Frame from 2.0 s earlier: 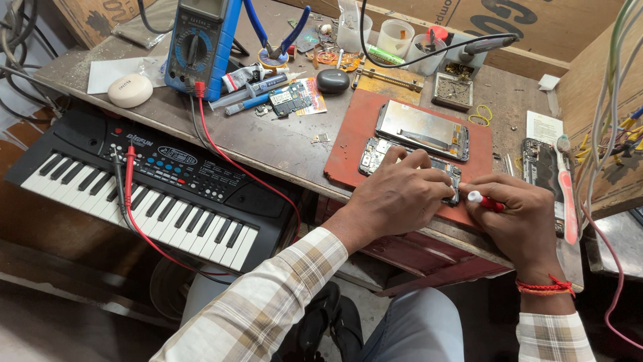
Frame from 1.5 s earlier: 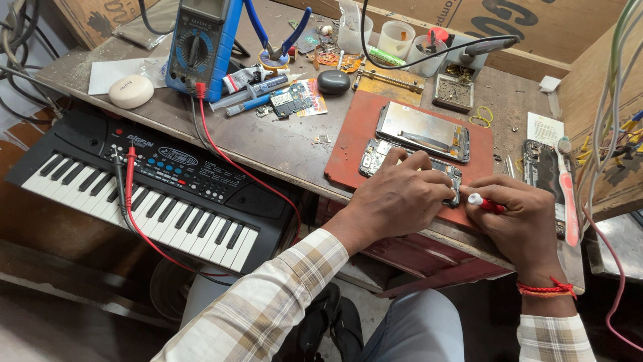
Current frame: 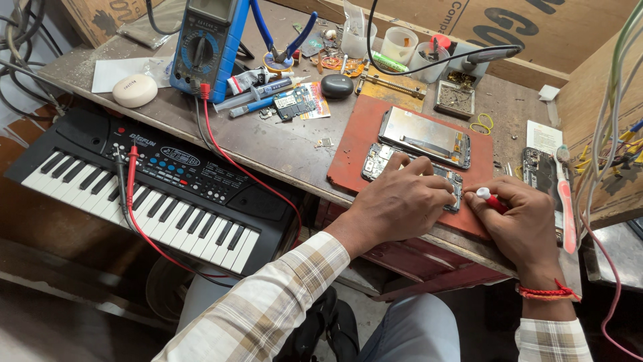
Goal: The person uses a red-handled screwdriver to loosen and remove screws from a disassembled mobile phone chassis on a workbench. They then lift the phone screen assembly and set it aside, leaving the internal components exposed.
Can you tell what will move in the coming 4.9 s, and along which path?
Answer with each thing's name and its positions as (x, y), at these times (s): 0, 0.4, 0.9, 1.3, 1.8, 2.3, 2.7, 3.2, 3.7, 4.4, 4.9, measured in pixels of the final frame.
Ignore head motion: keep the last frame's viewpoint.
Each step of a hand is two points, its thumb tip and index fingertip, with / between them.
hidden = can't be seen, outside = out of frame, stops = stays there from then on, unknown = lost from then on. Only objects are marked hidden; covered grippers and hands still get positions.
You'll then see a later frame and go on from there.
right hand: (469, 196)/(471, 189) (474, 192)/(475, 186) (477, 193)/(473, 187) (468, 197)/(466, 188) (463, 199)/(463, 188) (464, 197)/(463, 190) (473, 195)/(467, 187) (464, 201)/(457, 187) (474, 197)/(476, 190) (467, 197)/(469, 189) (467, 200)/(469, 191)

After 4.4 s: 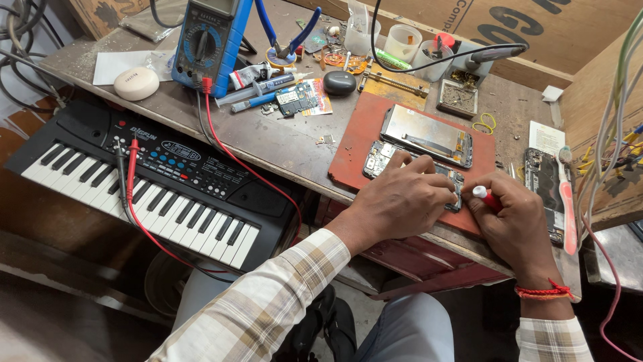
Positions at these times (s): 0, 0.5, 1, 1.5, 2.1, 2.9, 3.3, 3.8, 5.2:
red-handled precision screwdriver: (491, 201) (492, 204) (492, 205) (534, 180) (509, 175) (497, 176) (490, 178) (478, 174) (476, 174)
left hand: (443, 209)/(446, 205) (442, 210)/(447, 205) (442, 209)/(447, 205) (441, 208)/(446, 206) (429, 210)/(443, 203) stops
right hand: (468, 197)/(470, 189) (468, 200)/(469, 191) (471, 201)/(469, 191) (523, 179)/(518, 167) (520, 156)/(550, 153) (510, 161)/(544, 159) (490, 164)/(530, 159) (491, 173)/(508, 161) (481, 156)/(505, 153)

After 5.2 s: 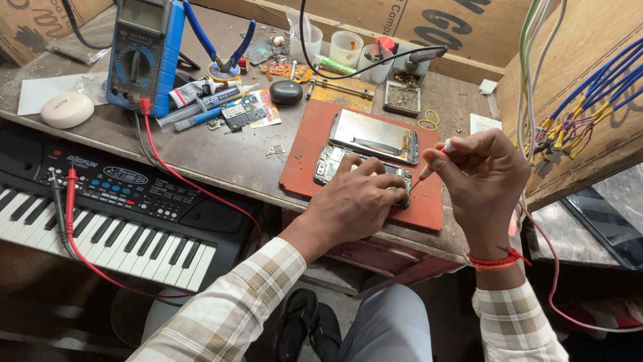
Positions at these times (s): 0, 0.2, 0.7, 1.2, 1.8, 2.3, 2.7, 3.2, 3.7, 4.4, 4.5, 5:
red-handled precision screwdriver: (430, 168) (427, 163) (440, 165) (426, 164) (430, 165) (427, 163) (429, 166) (432, 165) (456, 162) (460, 178) (462, 176) (457, 176)
left hand: (389, 205)/(398, 201) (385, 205)/(399, 199) (390, 206)/(398, 200) (386, 205)/(398, 198) (386, 206)/(398, 197) (386, 205)/(397, 197) (388, 204)/(398, 198) (388, 207)/(399, 198) (386, 201)/(394, 197) (380, 200)/(390, 195) (379, 198)/(388, 188) (382, 197)/(384, 197)
right hand: (432, 150)/(453, 146) (431, 156)/(448, 144) (443, 148)/(469, 143) (430, 158)/(445, 144) (437, 161)/(453, 145) (432, 163)/(449, 145) (432, 158)/(453, 149) (438, 159)/(456, 145) (467, 153)/(492, 145) (471, 169)/(491, 157) (473, 170)/(493, 158) (467, 169)/(488, 157)

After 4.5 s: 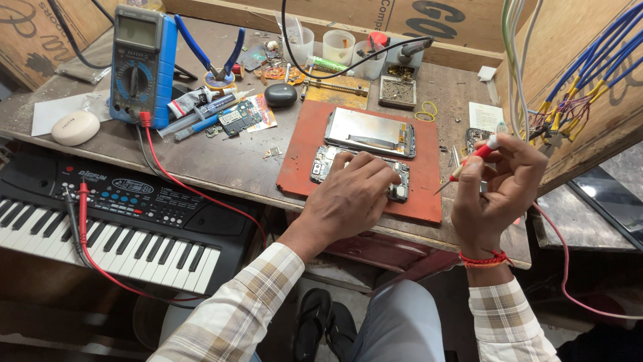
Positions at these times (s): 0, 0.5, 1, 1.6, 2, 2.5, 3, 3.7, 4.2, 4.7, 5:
red-handled precision screwdriver: (466, 166) (461, 166) (435, 168) (430, 170) (428, 169) (418, 172) (416, 164) (465, 156) (461, 158) (440, 158) (440, 157)
left hand: (383, 194)/(392, 182) (386, 193)/(388, 193) (391, 196)/(388, 197) (395, 196)/(390, 196) (393, 196)/(392, 197) (393, 196)/(395, 197) (391, 202)/(391, 197) (386, 204)/(397, 186) (383, 212)/(395, 184) stops
right hand: (477, 158)/(497, 145) (471, 158)/(491, 145) (443, 161)/(470, 143) (433, 171)/(462, 149) (421, 170)/(454, 150) (418, 173)/(438, 154) (410, 160)/(428, 154) (465, 148)/(482, 136) (459, 148)/(478, 133) (444, 150)/(473, 137) (444, 149)/(473, 135)

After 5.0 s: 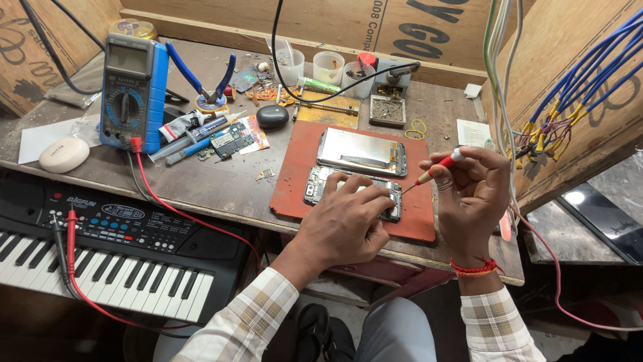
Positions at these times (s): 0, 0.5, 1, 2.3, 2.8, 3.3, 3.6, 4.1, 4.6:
right hand: (435, 165)/(462, 151) (432, 167)/(460, 152) (426, 171)/(446, 150) (450, 161)/(474, 147) (444, 162)/(471, 145) (435, 163)/(462, 148) (430, 165)/(458, 149) stops

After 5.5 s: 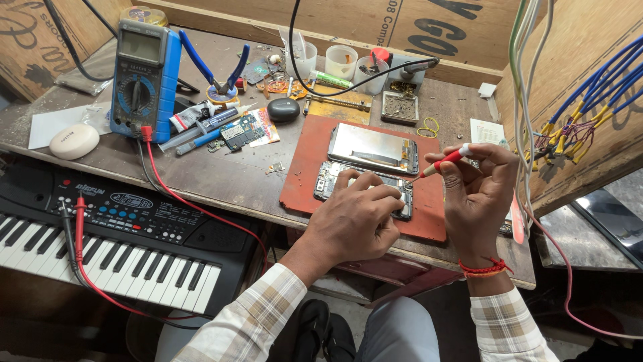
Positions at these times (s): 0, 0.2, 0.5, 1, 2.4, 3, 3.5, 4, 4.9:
right hand: (443, 163)/(471, 148) (443, 162)/(470, 148) (443, 162)/(469, 148) (444, 162)/(471, 149) (443, 162)/(471, 149) (446, 161)/(474, 149) (444, 163)/(473, 151) (445, 162)/(474, 150) (456, 158)/(485, 154)

